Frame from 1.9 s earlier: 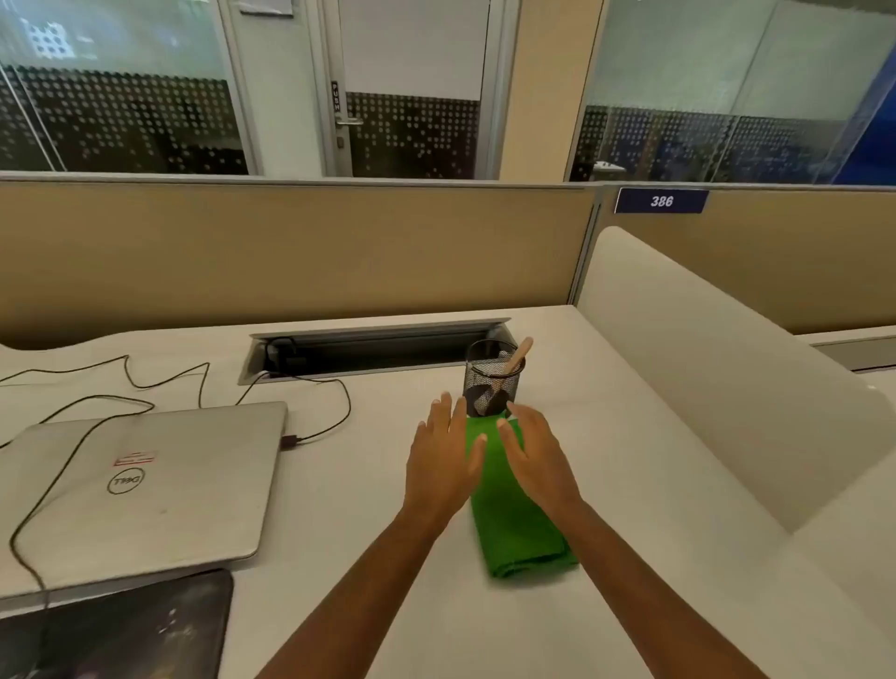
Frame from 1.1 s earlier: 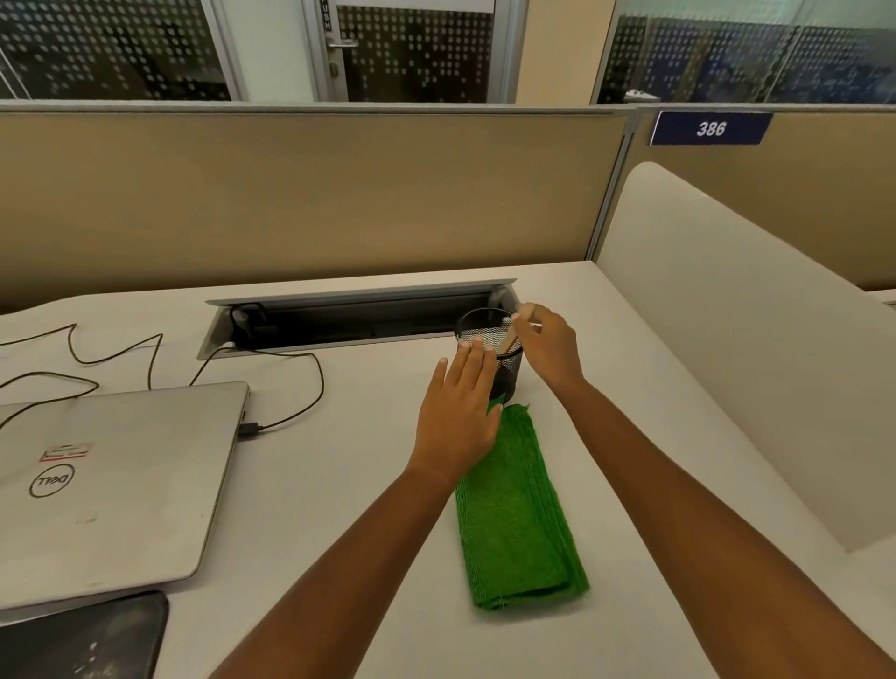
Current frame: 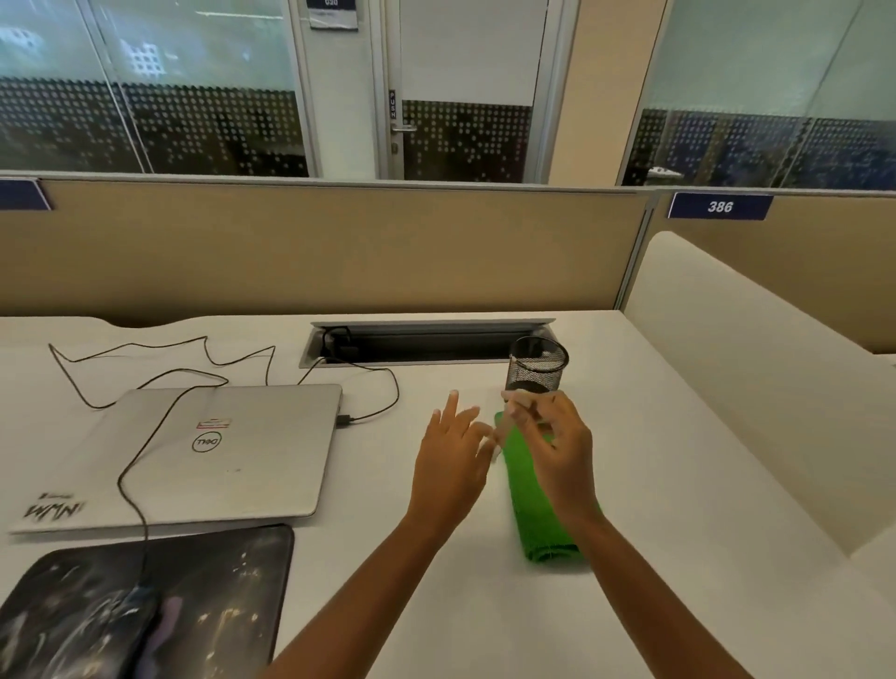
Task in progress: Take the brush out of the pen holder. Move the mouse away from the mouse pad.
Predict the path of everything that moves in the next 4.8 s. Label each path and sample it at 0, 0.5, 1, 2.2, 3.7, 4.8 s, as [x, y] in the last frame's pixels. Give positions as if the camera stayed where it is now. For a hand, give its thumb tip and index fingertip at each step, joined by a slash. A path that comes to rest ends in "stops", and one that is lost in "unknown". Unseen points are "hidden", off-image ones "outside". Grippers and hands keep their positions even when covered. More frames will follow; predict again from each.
wooden-handled brush: [507, 420] [440, 461] [355, 532] [297, 615] [279, 654] [279, 654]
black wired mouse: [101, 647] [101, 647] [101, 647] [101, 647] [60, 633] outside
left hand: [493, 435]/[492, 422] [420, 474]/[420, 492] [340, 511]/[344, 519] [10, 584]/[34, 550] outside outside
right hand: [512, 407]/[510, 389] [462, 425]/[457, 426] [365, 543]/[367, 540] [295, 631]/[310, 644] outside/[119, 579] outside

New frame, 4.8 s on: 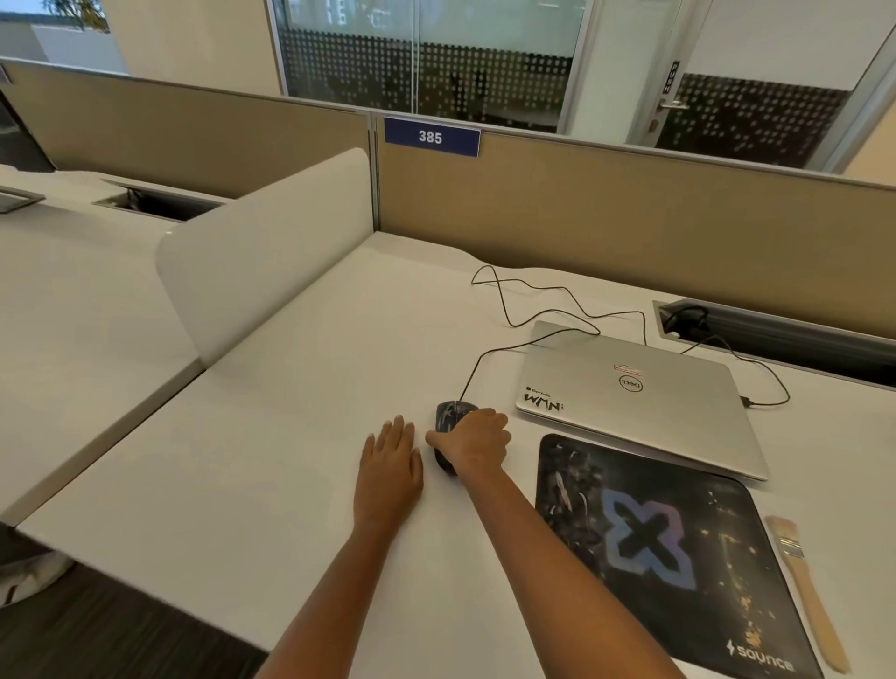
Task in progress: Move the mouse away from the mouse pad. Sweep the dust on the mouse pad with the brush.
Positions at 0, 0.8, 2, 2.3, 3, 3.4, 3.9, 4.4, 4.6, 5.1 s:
wooden-handled brush: [808, 591] [808, 591] [829, 564] [818, 530] [764, 503] [760, 490] [766, 497] [769, 500] [793, 529] [781, 540]
left hand: [411, 443]/[406, 411] [500, 452]/[492, 419] [660, 522]/[641, 481] [665, 509]/[650, 468] [662, 492]/[653, 454] [661, 491]/[652, 454] [660, 491]/[652, 455] stops
right hand: [425, 429]/[487, 413] [664, 475]/[668, 469] [823, 568]/[824, 586] [812, 526]/[804, 529] [768, 502]/[749, 491] [770, 491]/[747, 473] [746, 498]/[732, 486] [758, 502]/[740, 488] [780, 519]/[764, 511] [767, 537]/[749, 529]

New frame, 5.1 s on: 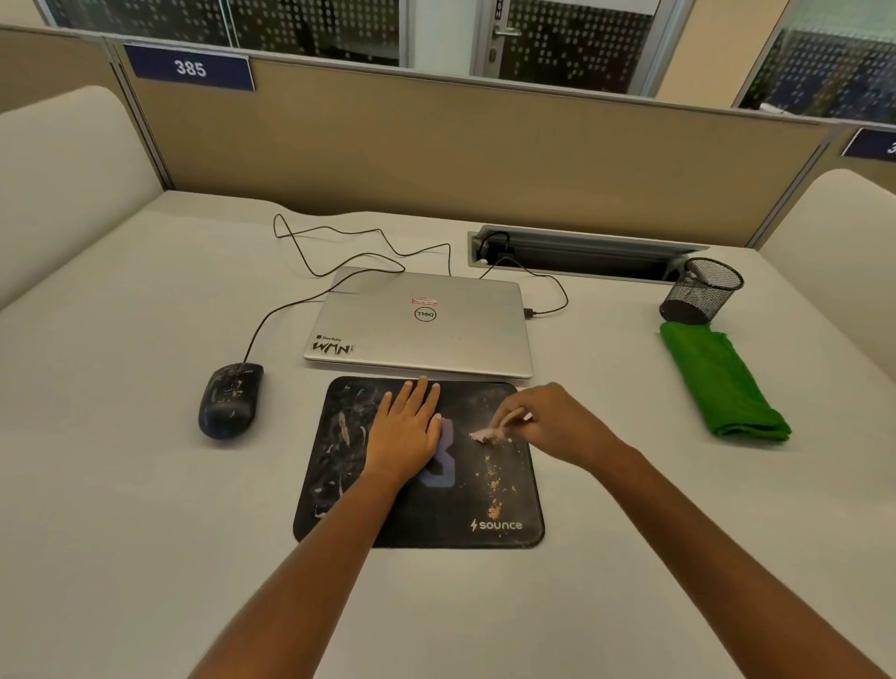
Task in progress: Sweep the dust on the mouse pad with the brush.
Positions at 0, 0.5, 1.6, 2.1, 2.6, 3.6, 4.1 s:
wooden-handled brush: [503, 426] [504, 438] [508, 440] [474, 433] [478, 450] [513, 396] [543, 419]
left hand: [435, 411]/[432, 376] [429, 420]/[422, 385] [419, 420]/[418, 386] [406, 411]/[406, 389] [408, 418]/[409, 385] [426, 426]/[423, 393] [425, 432]/[424, 398]
right hand: [498, 426]/[488, 423] [502, 444]/[488, 437] [507, 434]/[493, 432] [475, 436]/[461, 431] [484, 455]/[465, 446] [520, 399]/[503, 391] [545, 417]/[531, 416]

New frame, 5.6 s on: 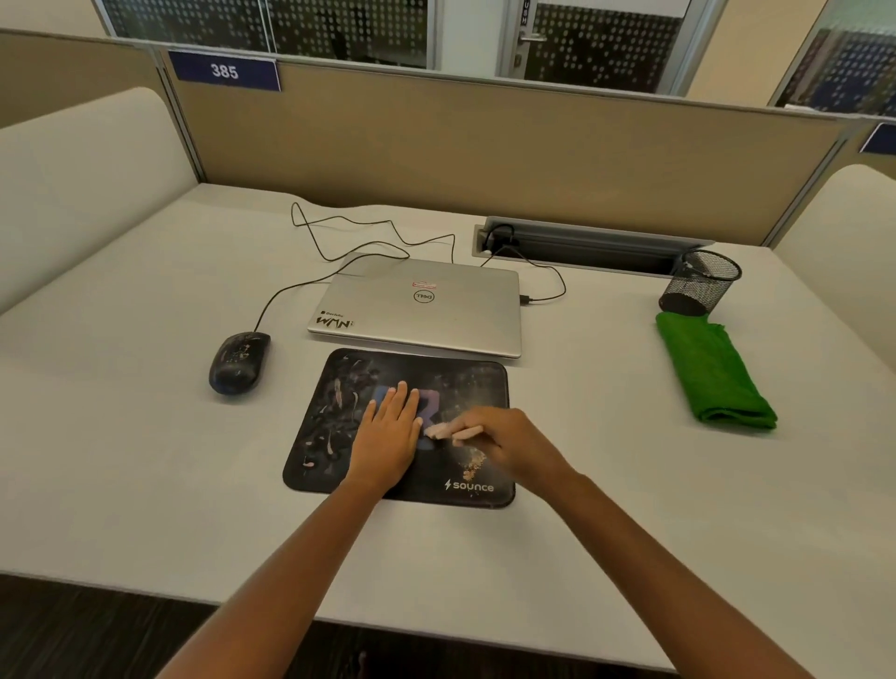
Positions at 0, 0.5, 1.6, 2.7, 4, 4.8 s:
wooden-handled brush: [456, 433] [474, 421] [462, 433] [412, 463] [493, 458] [515, 452]
right hand: [458, 437]/[443, 431] [476, 415]/[468, 412] [467, 420]/[466, 416] [415, 472]/[401, 462] [500, 443]/[501, 445] [520, 456]/[508, 452]

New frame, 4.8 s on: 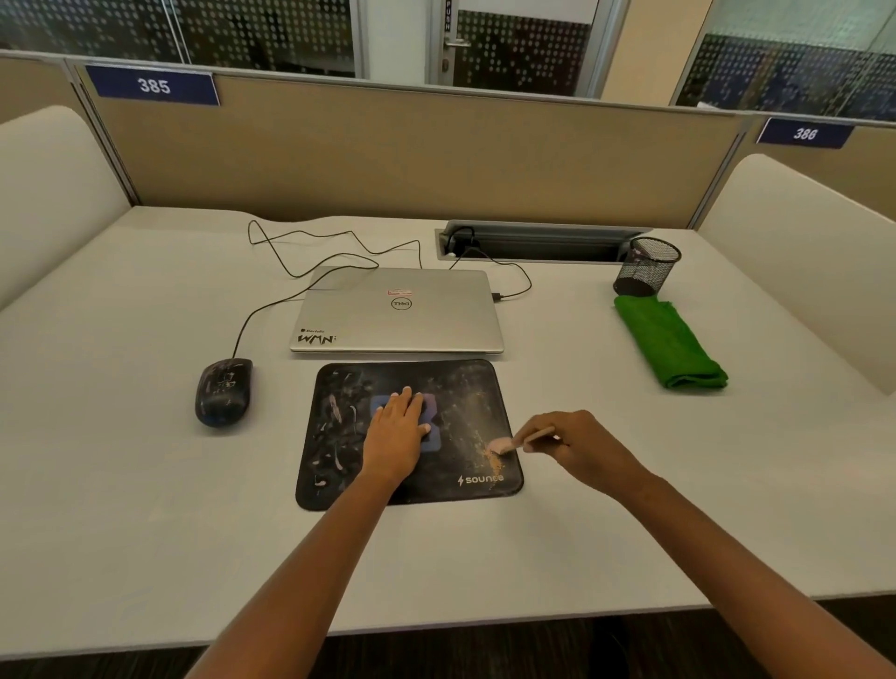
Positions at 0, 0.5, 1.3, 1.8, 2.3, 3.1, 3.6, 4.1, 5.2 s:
wooden-handled brush: [521, 440] [498, 354] [485, 353] [481, 345] [480, 345] [458, 387] [442, 367] [470, 393] [517, 442]
right hand: [527, 442]/[514, 440] [495, 352]/[489, 347] [487, 349]/[478, 347] [482, 341]/[475, 341] [483, 339]/[474, 340] [471, 380]/[454, 386] [447, 370]/[432, 370] [480, 389]/[468, 395] [523, 437]/[508, 442]

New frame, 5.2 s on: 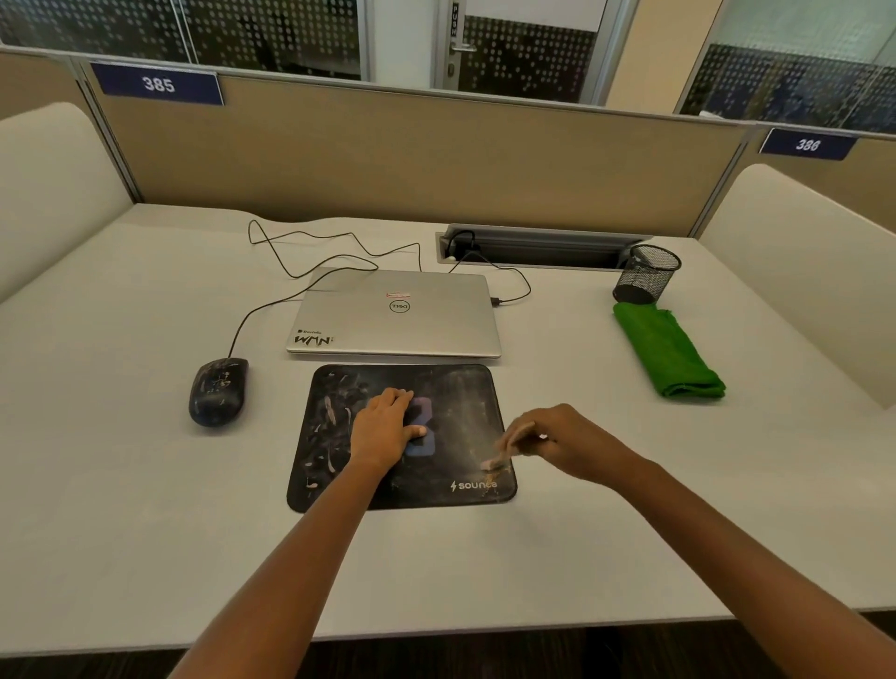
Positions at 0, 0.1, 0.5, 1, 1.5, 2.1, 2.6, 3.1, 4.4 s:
wooden-handled brush: [511, 448] [507, 419] [502, 414] [506, 381] [532, 413] [528, 418] [501, 458] [486, 447] [515, 450]
left hand: [421, 417]/[409, 382] [422, 417]/[410, 382] [422, 417]/[409, 383] [421, 417]/[410, 383] [420, 417]/[409, 384] [422, 421]/[413, 388] [418, 437]/[412, 399] stops
right hand: [517, 444]/[502, 448] [512, 418]/[497, 420] [499, 415]/[492, 418] [513, 372]/[507, 371] [543, 398]/[534, 398] [538, 405]/[531, 404] [510, 442]/[508, 443] [493, 430]/[491, 430] [520, 449]/[509, 451]

